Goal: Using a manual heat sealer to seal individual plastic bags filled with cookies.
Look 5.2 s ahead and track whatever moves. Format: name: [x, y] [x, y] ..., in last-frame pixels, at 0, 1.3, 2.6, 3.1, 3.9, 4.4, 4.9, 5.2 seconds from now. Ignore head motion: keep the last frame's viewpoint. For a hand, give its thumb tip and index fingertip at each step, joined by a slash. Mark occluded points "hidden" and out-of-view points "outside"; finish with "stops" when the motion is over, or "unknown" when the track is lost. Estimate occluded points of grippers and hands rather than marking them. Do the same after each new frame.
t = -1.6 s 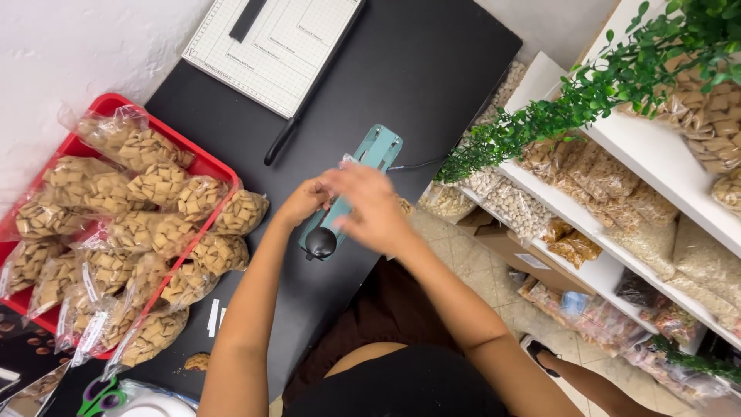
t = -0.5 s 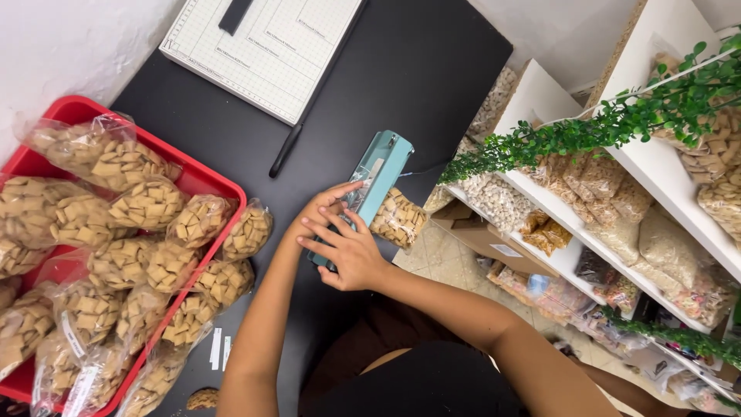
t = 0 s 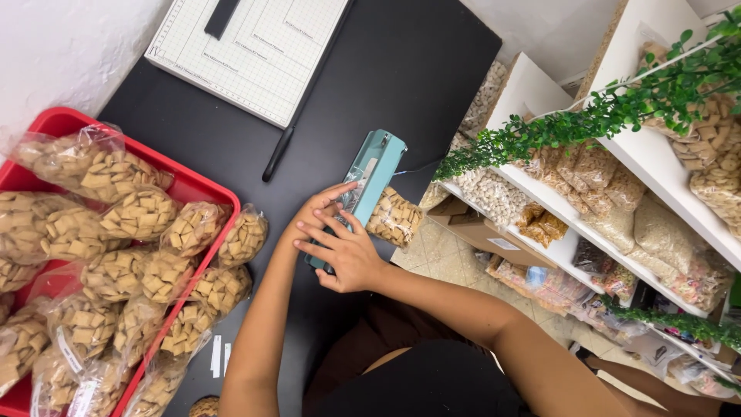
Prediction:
clear bag of cookies: [391, 215] [388, 228] [359, 318] [357, 327] [343, 331] [335, 329] stops
left hand: [342, 206]/[361, 183] [346, 211]/[361, 188] [354, 315]/[350, 322] [354, 320]/[347, 313] [326, 315]/[335, 313] [272, 371]/[288, 359] [262, 357]/[262, 357] [264, 358]/[265, 355]
right hand: [314, 272]/[294, 244] [394, 228]/[397, 198] [374, 315]/[371, 317] [372, 332]/[371, 331] [371, 340]/[370, 336] [367, 331]/[363, 327] stops

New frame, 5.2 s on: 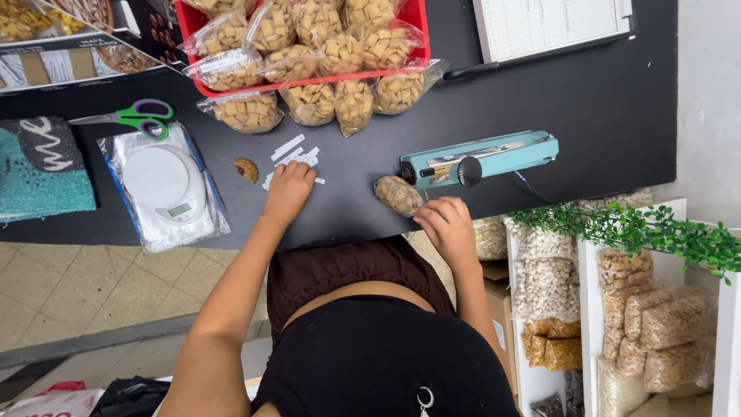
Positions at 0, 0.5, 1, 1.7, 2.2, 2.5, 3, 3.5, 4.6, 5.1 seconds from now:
clear bag of cookies: [399, 195] [400, 196] [402, 197] [418, 205] [411, 200] stops
white paper label strip: hidden hidden [307, 180] [433, 220] [410, 199] [413, 197] [417, 194] stops
left hand: [309, 178]/[311, 177] [311, 180]/[312, 179] [312, 183]/[313, 182] [420, 206]/[419, 207] [392, 198]/[409, 190] [391, 196]/[404, 190] [399, 188]/[403, 187] [397, 186]/[403, 164] [394, 180]/[401, 177] [397, 173]/[398, 174]
right hand: [416, 216]/[416, 213] [412, 219]/[413, 211] [414, 220]/[416, 211] [427, 212]/[426, 209] [421, 210]/[416, 209] [425, 207]/[422, 205] [416, 217]/[427, 198] [433, 212]/[432, 210] [433, 205]/[437, 198] [435, 204]/[437, 205]

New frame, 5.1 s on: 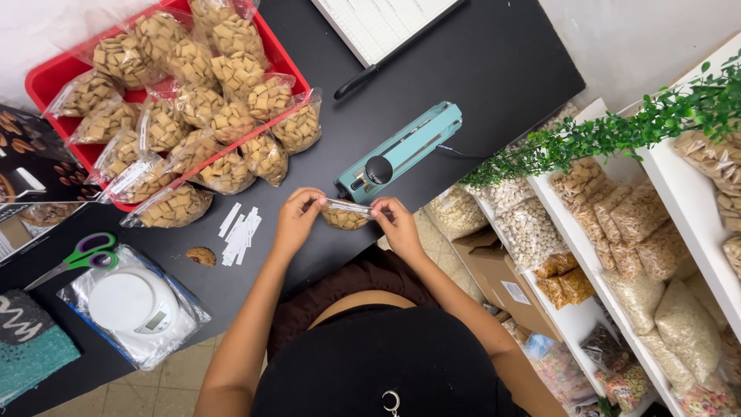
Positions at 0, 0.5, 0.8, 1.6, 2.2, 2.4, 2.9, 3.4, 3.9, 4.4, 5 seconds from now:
clear bag of cookies: [345, 215] [345, 217] [348, 215] [379, 222] [401, 213] [412, 201] [415, 177] [428, 190] [436, 231] stops
white paper label strip: [347, 206] [347, 207] [348, 204] [378, 201] [401, 190] [410, 176] [414, 171] [418, 166] [434, 200] [445, 206] [444, 208]
left hand: [325, 199]/[326, 200] [321, 198]/[324, 200] [333, 204]/[334, 201] [362, 203]/[364, 203] [377, 198]/[383, 200] [375, 202]/[381, 198] [400, 156]/[398, 132] [360, 152]/[370, 145] [436, 209]/[439, 205] [443, 205]/[446, 203] [449, 201]/[454, 202]
right hand: [371, 210]/[373, 210] [369, 215]/[366, 210] [373, 207]/[368, 208] [406, 201]/[397, 207] [429, 184]/[418, 190] [437, 170]/[426, 175] [421, 139]/[414, 143] [442, 160]/[432, 163] [447, 200]/[439, 204] [454, 206]/[449, 206] [457, 206]/[453, 201]

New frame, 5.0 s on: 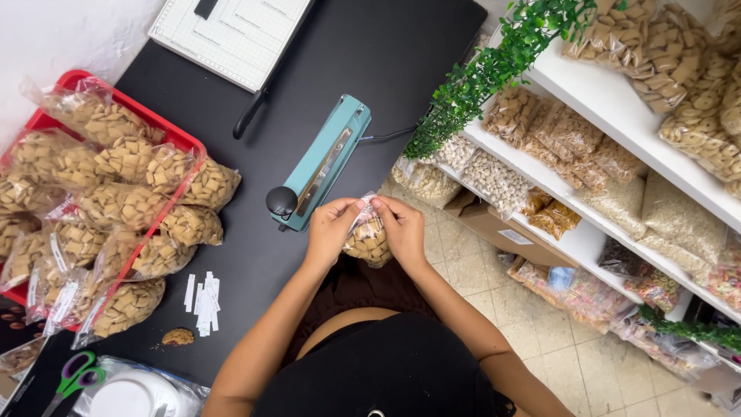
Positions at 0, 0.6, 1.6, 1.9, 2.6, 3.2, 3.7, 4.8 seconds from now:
clear bag of cookies: [367, 236] [370, 225] [339, 190] [340, 186] [342, 184] stops
white paper label strip: [362, 210] [361, 207] [318, 173] [323, 167] hidden hidden hidden hidden
left hand: [362, 202]/[368, 201] [349, 221]/[348, 219] [301, 176]/[286, 158] [296, 183]/[287, 165] [292, 189]/[290, 174] [286, 199]/[290, 178] [289, 199]/[292, 179] [290, 184]/[289, 176]
right hand: [375, 202]/[370, 199] [386, 190]/[380, 188] [334, 151]/[331, 153] [335, 145]/[332, 149] [334, 144]/[332, 148] [337, 144]/[335, 147] [342, 146]/[340, 148] [342, 142]/[338, 141]

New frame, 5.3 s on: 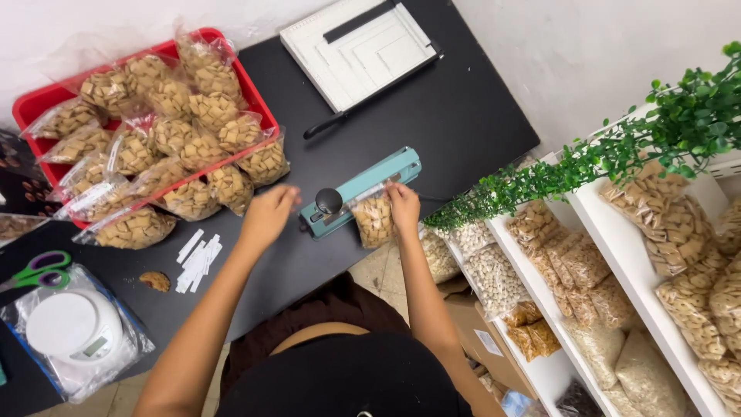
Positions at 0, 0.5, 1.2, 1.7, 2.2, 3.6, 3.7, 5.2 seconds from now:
clear bag of cookies: [373, 218] [324, 271] [86, 138] [107, 128] [138, 126] hidden hidden hidden
clear bag of cookies: [104, 89] [104, 89] [104, 89] [104, 89] [132, 97] [335, 274] [342, 279] [430, 303]
left hand: [295, 190]/[301, 195] [309, 266]/[320, 261] [59, 131]/[81, 126] [104, 122]/[104, 122] [110, 84]/[106, 64] [362, 262]/[374, 251] [373, 275]/[385, 259] [460, 297]/[457, 299]
right hand: [390, 184]/[385, 186] [329, 243]/[325, 243] [328, 260]/[323, 255] [352, 263]/[347, 253] [443, 297]/[434, 298] [342, 300]/[348, 240] [350, 307]/[354, 250] [461, 343]/[491, 306]

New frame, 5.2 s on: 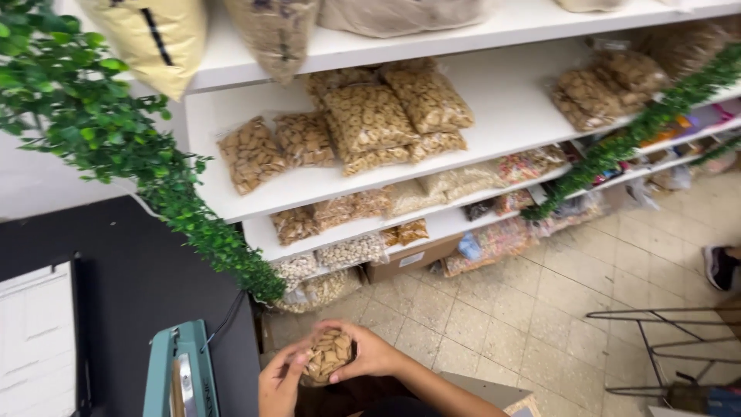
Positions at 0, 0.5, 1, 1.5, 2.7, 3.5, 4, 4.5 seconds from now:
clear bag of cookies: [325, 353] [342, 377] [328, 399] [275, 403] [250, 394] [260, 398] [264, 387] [287, 410]
left hand: [305, 349]/[311, 347] [313, 363]/[322, 367] outside/[320, 351] outside/[260, 367] outside/[223, 362] outside/[243, 363] [252, 395]/[241, 360] outside/[275, 366]
right hand: [333, 381]/[317, 326] [349, 404]/[336, 346] outside/[327, 358] [373, 325]/[368, 297] [299, 411]/[289, 354] [400, 326]/[347, 340] outside outside/[293, 363]

